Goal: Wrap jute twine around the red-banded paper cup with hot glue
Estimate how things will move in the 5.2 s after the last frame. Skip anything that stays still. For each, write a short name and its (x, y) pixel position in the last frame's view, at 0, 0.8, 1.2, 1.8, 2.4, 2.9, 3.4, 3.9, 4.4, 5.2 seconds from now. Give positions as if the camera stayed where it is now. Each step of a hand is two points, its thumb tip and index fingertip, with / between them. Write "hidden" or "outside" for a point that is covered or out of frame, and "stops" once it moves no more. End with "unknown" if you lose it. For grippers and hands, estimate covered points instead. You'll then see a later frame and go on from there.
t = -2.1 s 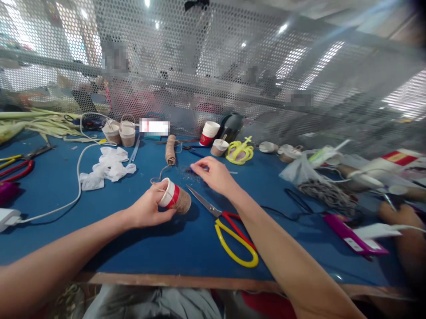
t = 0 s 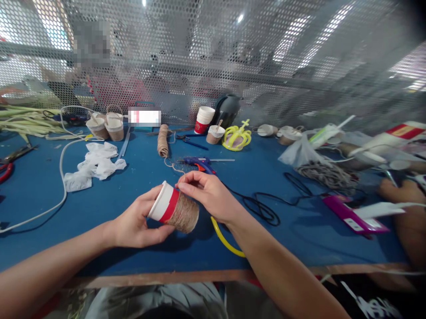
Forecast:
red-banded paper cup wrapped in twine: (174, 208) (165, 190) (165, 188) (166, 187) (164, 187) (169, 199) (169, 205) (168, 205) (169, 206) (169, 208)
jute twine strand: (177, 177) (164, 171) (164, 170) (164, 168) (164, 168) (165, 175) (167, 176) (167, 177) (168, 177) (171, 178)
left hand: (171, 227)/(174, 225) (168, 206)/(172, 201) (169, 201)/(171, 193) (169, 202)/(172, 193) (167, 198)/(169, 192) (171, 213)/(166, 215) (170, 206)/(166, 212) (168, 203)/(164, 214) stops
right hand: (178, 184)/(180, 187) (176, 186)/(172, 184) (173, 190)/(171, 182) (171, 200)/(172, 179) (173, 203)/(170, 179) (176, 183)/(171, 179) (173, 191)/(175, 193) (173, 190)/(175, 195) (173, 189)/(173, 191) (177, 183)/(170, 180)

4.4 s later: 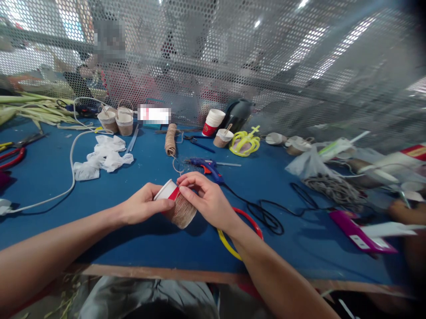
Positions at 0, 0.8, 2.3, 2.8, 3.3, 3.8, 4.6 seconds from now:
red-banded paper cup wrapped in twine: (176, 204) (176, 206) (176, 192) (175, 189) (170, 182) stops
blue hot glue gun: (207, 166) (207, 166) (205, 164) (224, 172) (217, 195) (215, 196) (219, 192)
jute twine strand: (178, 175) (180, 176) (168, 165) (167, 167) (167, 164) stops
left hand: (176, 203)/(170, 213) (177, 203)/(169, 212) (174, 198)/(174, 203) (176, 199)/(177, 197) (174, 193)/(177, 190) (174, 193)/(176, 192) (173, 197)/(173, 197)
right hand: (182, 187)/(181, 189) (186, 181)/(179, 178) (207, 167)/(210, 163) (214, 185)/(211, 188) (208, 198)/(206, 205) (210, 200)/(205, 207) (211, 197)/(208, 203)

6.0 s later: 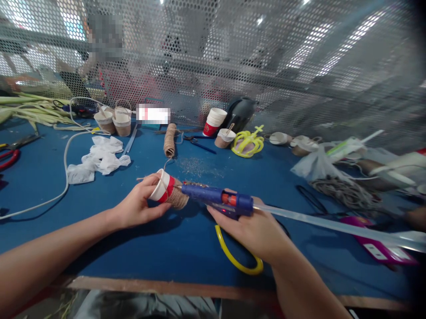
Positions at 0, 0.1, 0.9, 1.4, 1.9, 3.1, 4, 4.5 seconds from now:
red-banded paper cup wrapped in twine: (170, 190) (170, 190) (171, 191) (173, 194) (172, 195) (170, 188) (174, 200) (175, 204)
blue hot glue gun: (220, 198) (220, 200) (224, 197) (226, 195) (226, 195) (227, 173) hidden hidden
jute twine strand: (165, 167) (165, 167) (165, 167) (165, 168) (165, 167) (164, 166) (162, 170) (175, 171)
left hand: (170, 204)/(172, 203) (170, 203)/(172, 203) (170, 205)/(174, 204) (170, 209)/(173, 208) (169, 210)/(171, 209) (168, 201)/(168, 203) (173, 215)/(173, 215) (176, 217)/(173, 216)
right hand: (218, 209)/(207, 209) (214, 206)/(208, 212) (214, 208)/(208, 211) (217, 202)/(212, 210) (218, 203)/(210, 209) (219, 184)/(218, 189) (185, 161)/(188, 165) (176, 178)/(181, 181)

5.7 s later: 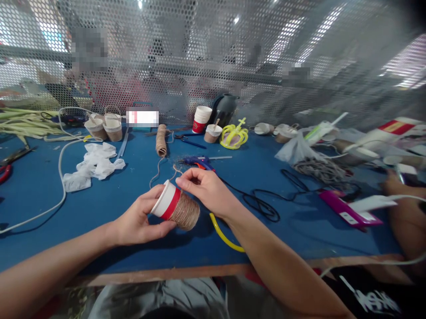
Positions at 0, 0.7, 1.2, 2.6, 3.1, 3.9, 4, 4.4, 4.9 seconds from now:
red-banded paper cup wrapped in twine: (176, 206) (176, 204) (168, 189) (168, 190) (167, 190) (163, 186) (162, 186) (174, 202) (182, 215)
jute twine strand: (175, 175) (177, 177) (170, 168) (170, 169) (170, 168) (164, 164) (164, 164) (164, 164) (147, 184)
left hand: (174, 223)/(173, 222) (172, 221)/(174, 219) (166, 200)/(173, 199) (165, 194)/(171, 188) (166, 195)/(173, 186) (166, 192)/(165, 184) (166, 193)/(165, 186) (174, 217)/(174, 218) (180, 232)/(186, 232)
right hand: (176, 179)/(180, 185) (179, 174)/(178, 186) (173, 188)/(170, 184) (172, 188)/(170, 187) (173, 186)/(170, 184) (167, 201)/(168, 175) (167, 203)/(166, 176) (184, 168)/(169, 173) (150, 138)/(141, 161)

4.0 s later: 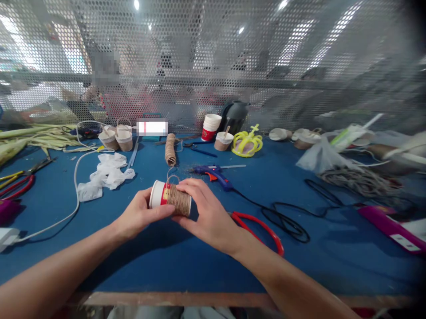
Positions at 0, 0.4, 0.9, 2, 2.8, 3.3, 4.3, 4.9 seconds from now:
red-banded paper cup wrapped in twine: (170, 199) (183, 217) (192, 232) (173, 195) (170, 194) (168, 192) stops
blue hot glue gun: (212, 173) (212, 173) (212, 173) (210, 179) (208, 193) (206, 193) (205, 197) (205, 199)
jute twine strand: (172, 176) (172, 176) (156, 198) (166, 174) stops
left hand: (175, 208)/(174, 199) (183, 235)/(183, 236) (191, 253)/(198, 253) (174, 208)/(176, 205) (173, 206)/(173, 201) (171, 203)/(171, 197) stops
right hand: (176, 218)/(175, 189) (194, 181)/(178, 185) (158, 150)/(149, 173) (203, 193)/(203, 194) (202, 202)/(198, 203) (196, 204)/(207, 213) (197, 205)/(208, 212) (199, 207)/(207, 213)

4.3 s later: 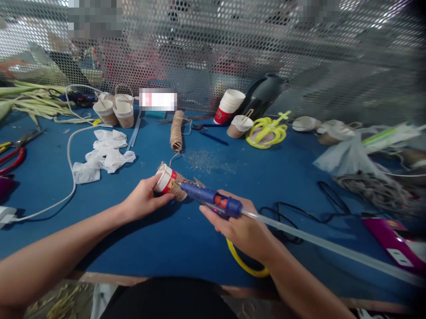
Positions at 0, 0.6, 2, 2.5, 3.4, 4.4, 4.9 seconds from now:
right hand: (202, 206)/(214, 215) (204, 208)/(212, 216) (206, 212)/(213, 218) (204, 213)/(210, 218) (207, 207)/(214, 214) (209, 204)/(207, 203) (209, 204)/(208, 213)

